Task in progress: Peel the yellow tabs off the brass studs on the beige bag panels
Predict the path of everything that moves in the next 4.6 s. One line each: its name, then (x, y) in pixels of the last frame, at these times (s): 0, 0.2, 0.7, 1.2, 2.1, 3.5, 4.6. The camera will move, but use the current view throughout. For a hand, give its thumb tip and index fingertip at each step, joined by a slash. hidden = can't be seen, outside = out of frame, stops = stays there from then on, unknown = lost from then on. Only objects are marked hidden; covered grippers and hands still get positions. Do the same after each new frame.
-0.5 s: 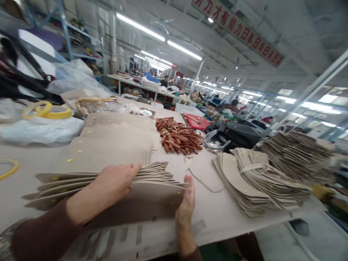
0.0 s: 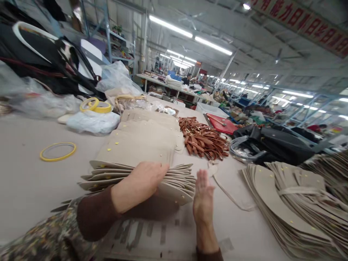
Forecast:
stack of beige bag panels: (136, 190) (138, 187) (136, 187) (126, 186) (142, 187) (129, 182) (131, 182)
left hand: (154, 185)/(165, 173) (156, 187)/(165, 173) (157, 184)/(164, 171) (161, 179)/(165, 173) (63, 237)/(42, 196) (76, 194)/(80, 175) (90, 184)/(96, 167)
right hand: (211, 185)/(205, 170) (208, 177)/(199, 165) (228, 192)/(220, 172) (169, 186)/(188, 164) (161, 183)/(160, 160) stops

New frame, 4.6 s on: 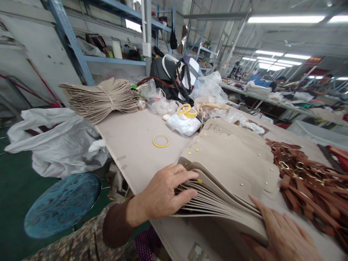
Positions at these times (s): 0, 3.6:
stack of beige bag panels: (220, 209) (212, 205)
left hand: (195, 193)/(199, 177) (232, 215)/(240, 209)

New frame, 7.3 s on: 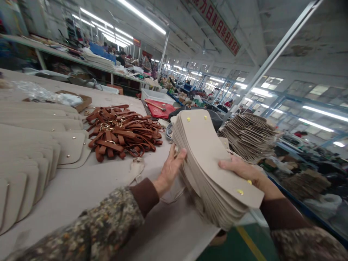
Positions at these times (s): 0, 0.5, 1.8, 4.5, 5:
stack of beige bag panels: (212, 167) (211, 178) (213, 177) (167, 166) (167, 166)
left hand: (185, 155)/(179, 150) (194, 171)/(179, 166) (196, 170)/(182, 162) unknown
right hand: (218, 166)/(212, 164) (211, 175)/(208, 174) (215, 208)/(241, 206) unknown

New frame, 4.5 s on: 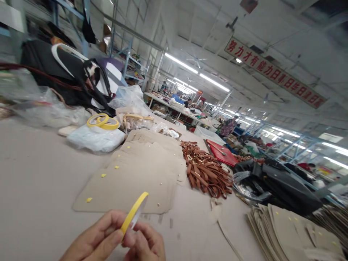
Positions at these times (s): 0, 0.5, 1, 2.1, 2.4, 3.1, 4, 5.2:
thin yellow tape roll: hidden (159, 236) (151, 240) (135, 226) (135, 223) (140, 201) (141, 193) (142, 195)

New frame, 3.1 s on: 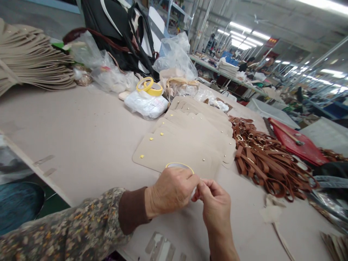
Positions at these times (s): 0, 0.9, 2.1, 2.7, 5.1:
thin yellow tape roll: (179, 173) (178, 162) (179, 164) (179, 165) hidden
fanned row of studded beige panels: (184, 145) (184, 145) (184, 145) (174, 148) (168, 169)
left hand: (195, 185)/(194, 192) (187, 178)/(185, 179) (189, 181)/(185, 181) (190, 175)/(183, 176) unknown
right hand: (200, 179)/(200, 187) (200, 178)/(201, 183) (202, 144)/(201, 142) (187, 125)/(194, 120) (194, 140)/(198, 134)

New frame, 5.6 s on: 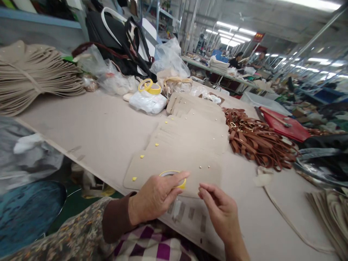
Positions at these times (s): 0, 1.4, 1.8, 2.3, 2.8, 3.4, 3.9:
thin yellow tape roll: (172, 181) (185, 167) (182, 169) stops
left hand: (180, 190)/(190, 175) (193, 177)/(193, 182) (190, 184)/(188, 185) stops
right hand: (203, 192)/(200, 187) (204, 168)/(205, 173) (200, 166)/(201, 172) (200, 165)/(203, 165) (200, 167)/(199, 170) (205, 171)/(202, 170) (208, 174)/(209, 172)

